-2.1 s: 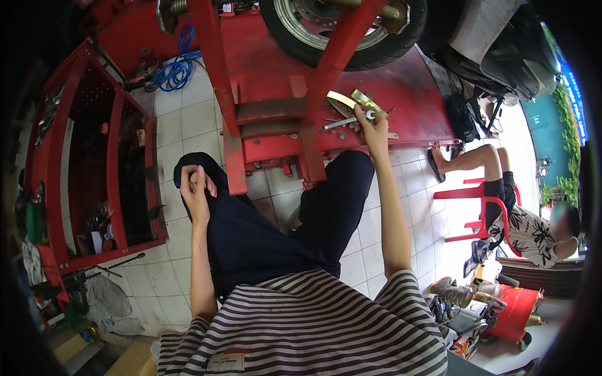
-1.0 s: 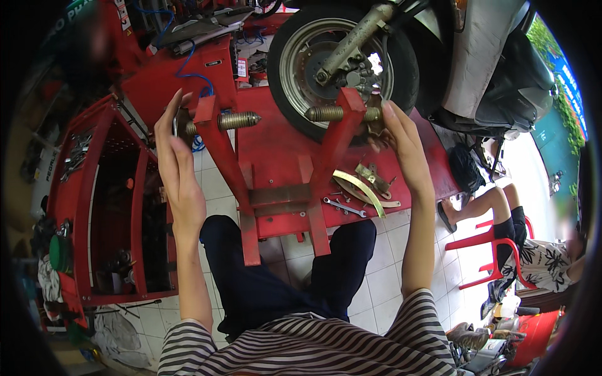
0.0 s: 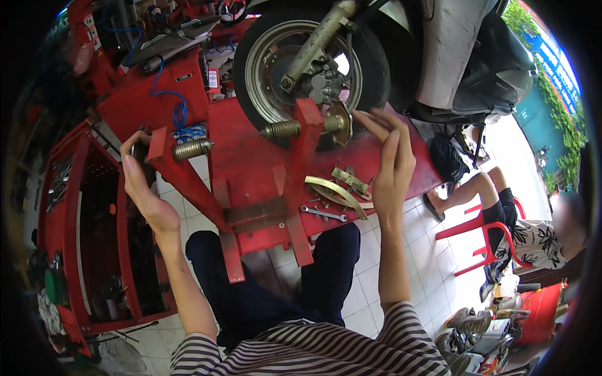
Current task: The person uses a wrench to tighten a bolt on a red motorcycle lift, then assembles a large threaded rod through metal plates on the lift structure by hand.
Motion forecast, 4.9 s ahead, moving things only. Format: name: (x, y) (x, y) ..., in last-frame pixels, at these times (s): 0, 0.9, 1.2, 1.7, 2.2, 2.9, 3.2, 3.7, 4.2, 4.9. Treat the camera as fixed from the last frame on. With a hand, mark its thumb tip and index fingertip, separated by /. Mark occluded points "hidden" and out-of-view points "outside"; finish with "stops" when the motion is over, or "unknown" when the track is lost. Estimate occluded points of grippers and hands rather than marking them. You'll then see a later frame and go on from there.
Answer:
large threaded rod with plate handle: (324, 125) (332, 127) (325, 125) (322, 125) (323, 123) (325, 127) (326, 125) (336, 123) (339, 122) (325, 123)
right hand: (379, 133)/(369, 117) (359, 170)/(347, 160) (371, 113)/(356, 103) (384, 116)/(361, 117) (383, 120)/(365, 105) (355, 126)/(349, 105) (372, 131)/(350, 122) (426, 130)/(373, 146) (406, 121)/(375, 119) (402, 142)/(392, 121)

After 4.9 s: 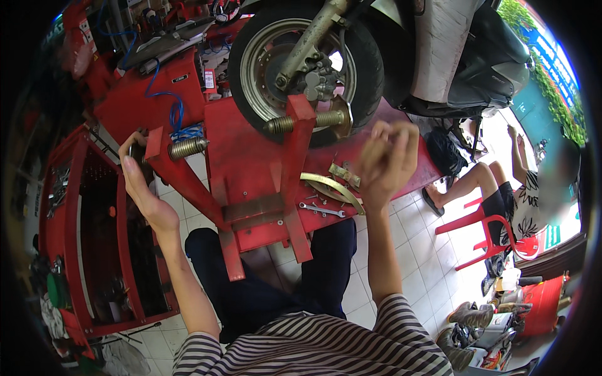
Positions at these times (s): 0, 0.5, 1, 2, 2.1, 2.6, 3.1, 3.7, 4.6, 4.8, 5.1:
right hand: (392, 135)/(383, 114) (349, 133)/(346, 120) (352, 119)/(340, 111) (398, 138)/(367, 152) (390, 116)/(363, 122) (386, 152)/(361, 149) (364, 155)/(377, 140) (343, 127)/(343, 91) (365, 105)/(337, 123) (334, 114)/(328, 104) (346, 139)/(353, 122)

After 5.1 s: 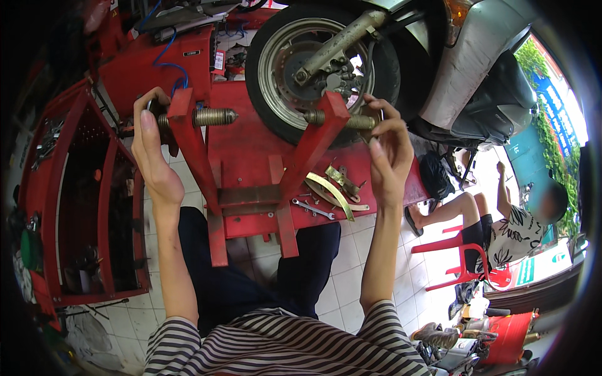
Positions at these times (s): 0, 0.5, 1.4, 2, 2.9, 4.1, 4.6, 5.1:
right hand: (367, 143)/(375, 129) (346, 150)/(359, 146) (383, 157)/(363, 166) (413, 108)/(367, 114) (405, 114)/(352, 123) (419, 107)/(362, 107) (387, 134)/(350, 140) (385, 136)/(374, 144)

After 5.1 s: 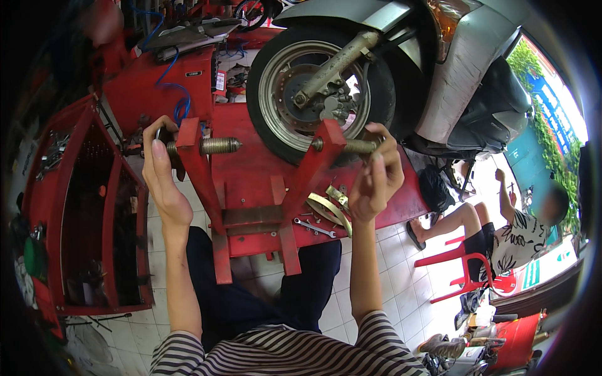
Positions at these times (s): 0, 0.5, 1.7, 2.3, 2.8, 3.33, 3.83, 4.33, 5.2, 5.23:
right hand: (380, 157)/(370, 165) (383, 160)/(354, 156) (354, 173)/(335, 174) (379, 136)/(368, 154) (348, 157)/(328, 161) (383, 137)/(375, 157) (376, 173)/(367, 193) (398, 117)/(357, 134) (379, 126)/(359, 139) (380, 127)/(360, 138)

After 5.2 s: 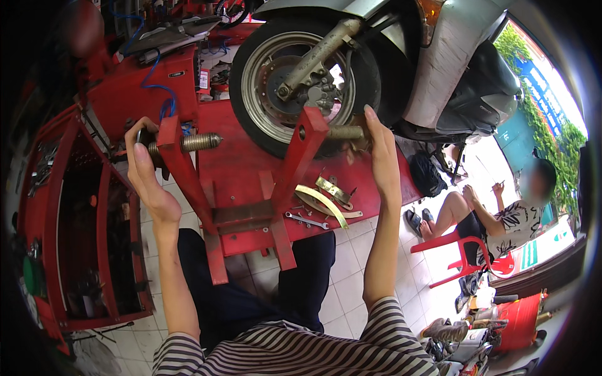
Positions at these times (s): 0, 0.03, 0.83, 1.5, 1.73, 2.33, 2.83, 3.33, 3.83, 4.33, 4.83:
right hand: (366, 114)/(346, 128) (367, 116)/(347, 128) (377, 125)/(345, 140) (372, 127)/(350, 126) (369, 138)/(364, 109) (370, 139)/(360, 111) (366, 134)/(346, 123) (370, 134)/(349, 119) (374, 123)/(346, 123) (376, 129)/(354, 115) (377, 121)/(352, 115)

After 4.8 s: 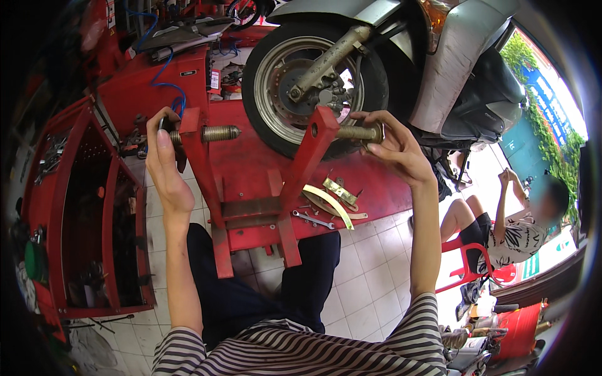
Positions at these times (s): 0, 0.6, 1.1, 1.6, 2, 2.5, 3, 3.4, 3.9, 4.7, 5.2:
large threaded rod with plate handle: (356, 133) (356, 133) (357, 132) (357, 132) (354, 132) (358, 133) (359, 133) (358, 132) (355, 132) (352, 150) (324, 210)
right hand: (382, 122)/(359, 116) (365, 153)/(376, 135) (372, 124)/(361, 129) (370, 129)/(369, 116) (378, 122)/(360, 127) (359, 149)/(374, 132) (360, 143)/(365, 123) (380, 112)/(353, 125) (356, 152)/(363, 122) (363, 139)/(356, 145) (333, 204)/(333, 206)

